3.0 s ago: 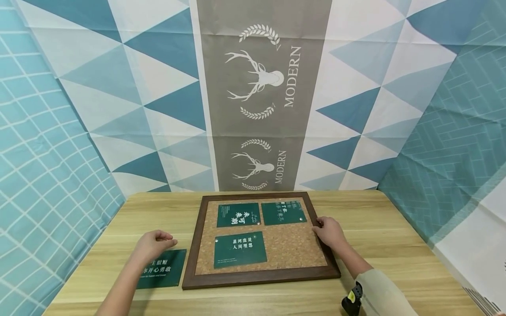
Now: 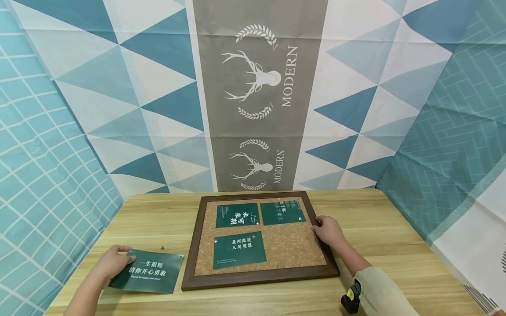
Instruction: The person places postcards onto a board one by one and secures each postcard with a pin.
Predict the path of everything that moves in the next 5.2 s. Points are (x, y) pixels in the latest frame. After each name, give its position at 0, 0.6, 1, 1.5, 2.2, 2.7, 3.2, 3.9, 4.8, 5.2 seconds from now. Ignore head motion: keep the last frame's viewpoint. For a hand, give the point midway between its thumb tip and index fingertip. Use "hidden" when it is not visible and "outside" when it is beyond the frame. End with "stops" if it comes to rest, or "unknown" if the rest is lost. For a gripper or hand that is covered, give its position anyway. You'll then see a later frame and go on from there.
green postcard with white text: (147, 271) (155, 259) (167, 253) (178, 250) (194, 246) (205, 244) (216, 242) (232, 241) (248, 240) (255, 242)
left hand: (125, 255) (130, 245) (139, 240) (149, 237) (165, 234) (176, 232) (187, 231) (202, 232) (220, 232) (226, 232)

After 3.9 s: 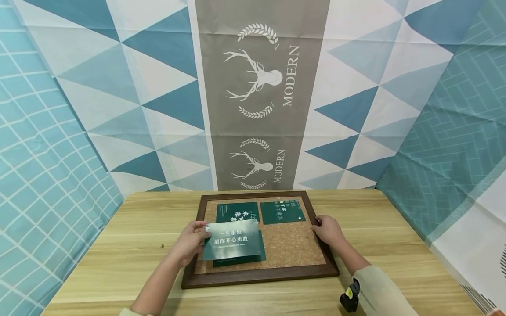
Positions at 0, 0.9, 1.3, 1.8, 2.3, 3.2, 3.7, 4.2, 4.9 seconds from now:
green postcard with white text: (232, 240) (248, 239) (255, 241) (261, 239) (269, 242) (279, 241) (282, 240) (285, 240) (287, 240)
left hand: (202, 231) (220, 231) (226, 231) (233, 231) (242, 233) (252, 232) (255, 232) (258, 231) (261, 233)

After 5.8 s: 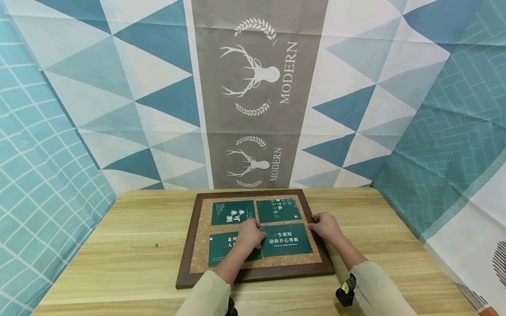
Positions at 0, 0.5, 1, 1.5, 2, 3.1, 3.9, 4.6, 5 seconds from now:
left hand: (259, 232) (258, 234) (258, 232) (251, 229) (242, 229) (219, 231) (194, 233) (176, 236) (169, 238)

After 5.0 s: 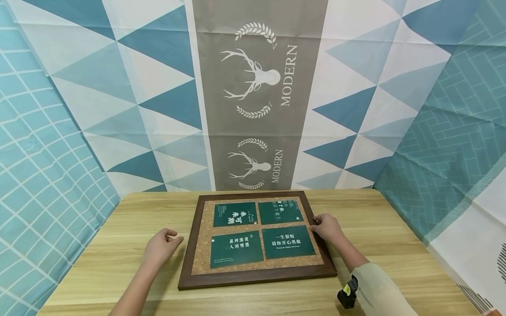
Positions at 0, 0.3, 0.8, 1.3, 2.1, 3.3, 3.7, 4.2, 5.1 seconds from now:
small metal pin: hidden hidden hidden hidden hidden hidden (161, 241) (168, 239) (173, 236)
left hand: (171, 240) (164, 240) (155, 243) (152, 246) (150, 251) (150, 249) (152, 245) (158, 243) (167, 239)

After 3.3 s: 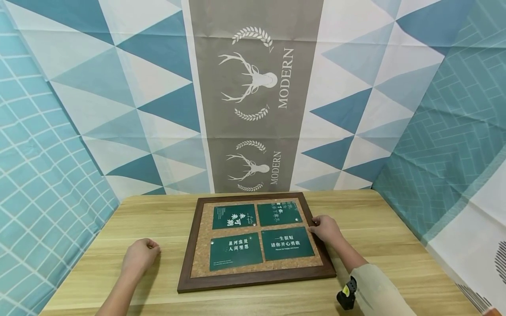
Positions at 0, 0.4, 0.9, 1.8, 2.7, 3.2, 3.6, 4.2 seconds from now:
small metal pin: hidden (160, 243) (167, 241) (173, 238) (184, 238) (186, 237) (193, 236) (206, 234)
left hand: (150, 252) (151, 248) (158, 245) (166, 242) (176, 242) (178, 241) (186, 238) (198, 236)
right hand: (308, 226) (308, 226) (308, 226) (305, 224) (289, 230) (285, 233) (282, 239) (282, 242)

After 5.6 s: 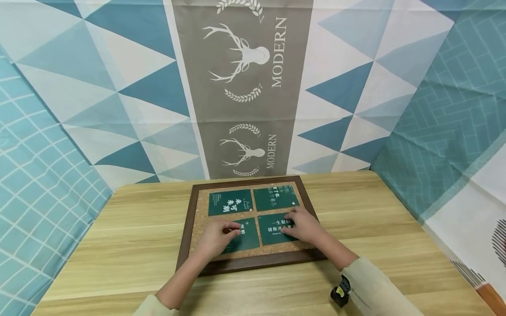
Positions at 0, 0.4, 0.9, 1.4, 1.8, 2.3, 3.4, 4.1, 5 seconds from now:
small metal pin: (240, 230) (252, 233) (262, 236) (266, 240) (266, 240) (264, 241) hidden (262, 241) (262, 241)
left hand: (236, 232) (247, 234) (258, 238) (262, 243) (263, 241) (261, 243) stops

